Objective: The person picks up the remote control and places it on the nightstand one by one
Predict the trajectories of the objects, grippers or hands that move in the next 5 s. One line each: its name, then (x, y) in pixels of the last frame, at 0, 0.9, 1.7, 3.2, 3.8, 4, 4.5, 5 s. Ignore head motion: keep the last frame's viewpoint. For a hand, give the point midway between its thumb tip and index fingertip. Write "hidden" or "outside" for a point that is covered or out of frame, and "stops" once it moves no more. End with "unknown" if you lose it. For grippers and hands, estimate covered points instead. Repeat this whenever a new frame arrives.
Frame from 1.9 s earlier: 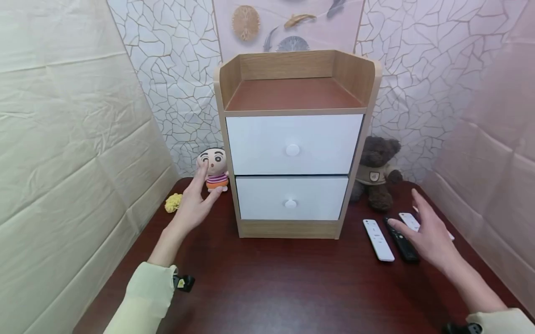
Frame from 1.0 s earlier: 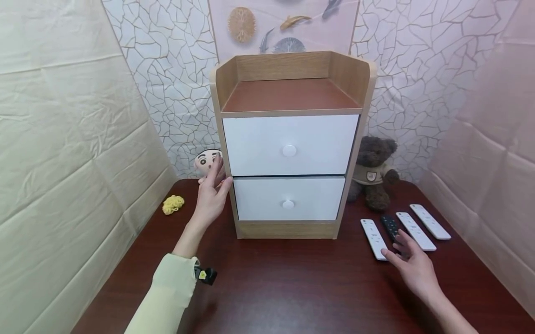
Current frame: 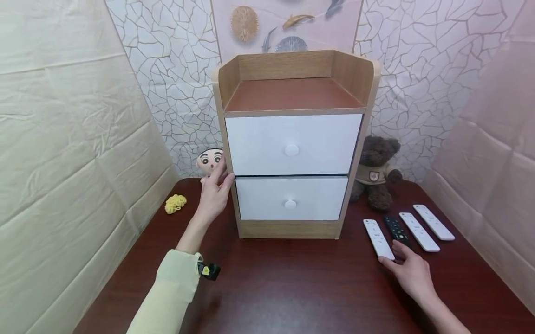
white remote control: (379, 239) (378, 239) (378, 238) (400, 213) (408, 195) (410, 189) (399, 173) (372, 158)
right hand: (389, 248) (387, 250) (391, 251) (416, 228) (424, 217) (426, 213) (418, 199) (394, 184)

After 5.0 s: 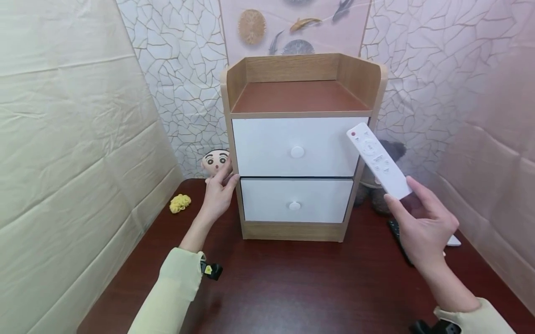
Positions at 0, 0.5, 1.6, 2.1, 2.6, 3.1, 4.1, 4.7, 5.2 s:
white remote control: (379, 161) (358, 143) (300, 91) (276, 86) (264, 83) (266, 95) (259, 97) stops
right hand: (400, 187) (380, 169) (318, 111) (291, 101) (275, 96) (275, 100) (271, 99) (291, 102) (388, 143)

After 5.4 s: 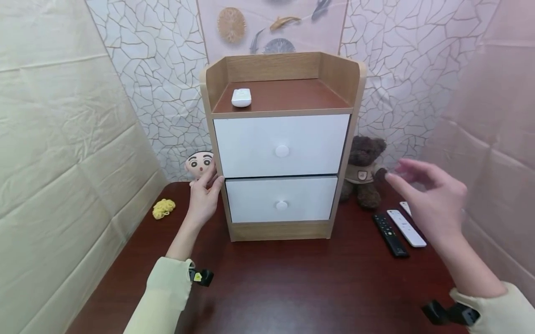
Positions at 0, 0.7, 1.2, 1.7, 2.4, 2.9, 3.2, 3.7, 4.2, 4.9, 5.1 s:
black remote control: (390, 235) (390, 235) (390, 235) (390, 235) (390, 235) (391, 237) (391, 238) (393, 238) (393, 237) (398, 238) (401, 238)
right hand: (396, 168) (420, 229) (418, 244) (416, 246) (409, 247) (402, 249) (402, 248) (410, 249) (407, 249) (415, 248) (418, 247)

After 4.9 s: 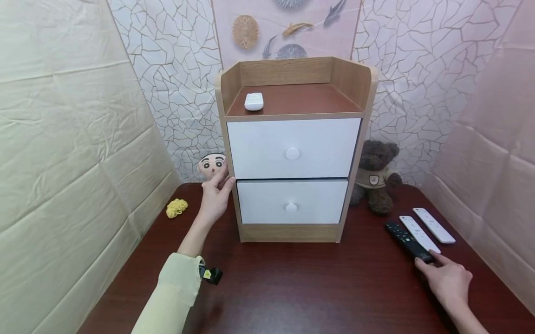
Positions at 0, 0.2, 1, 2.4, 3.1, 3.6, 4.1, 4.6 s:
black remote control: (409, 242) (412, 242) (422, 212) (383, 151) (331, 105) (302, 86) (284, 84) (281, 96)
right hand: (428, 254) (431, 254) (445, 229) (411, 174) (356, 123) (321, 97) (299, 94) (293, 102)

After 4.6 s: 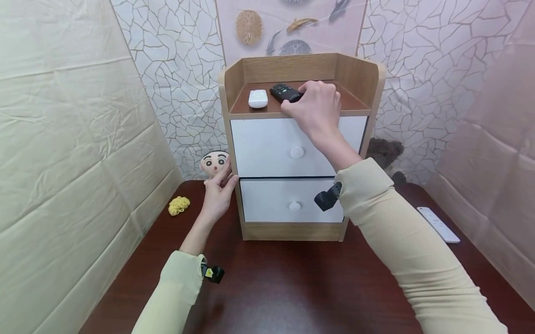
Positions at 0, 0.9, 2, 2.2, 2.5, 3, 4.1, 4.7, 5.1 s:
right hand: (298, 100) (291, 101) (294, 100) (305, 99) (343, 109) (415, 164) (443, 236) (441, 244) (444, 246)

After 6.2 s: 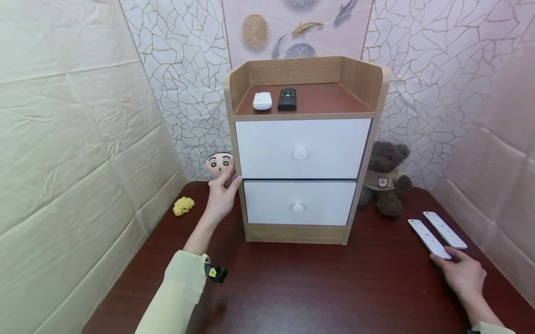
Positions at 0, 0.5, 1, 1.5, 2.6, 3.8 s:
white remote control: (430, 239) (431, 241) (437, 240) (448, 226) (433, 180) (354, 106)
right hand: (444, 251) (450, 252) (457, 252) (467, 240) (462, 202) (382, 123)

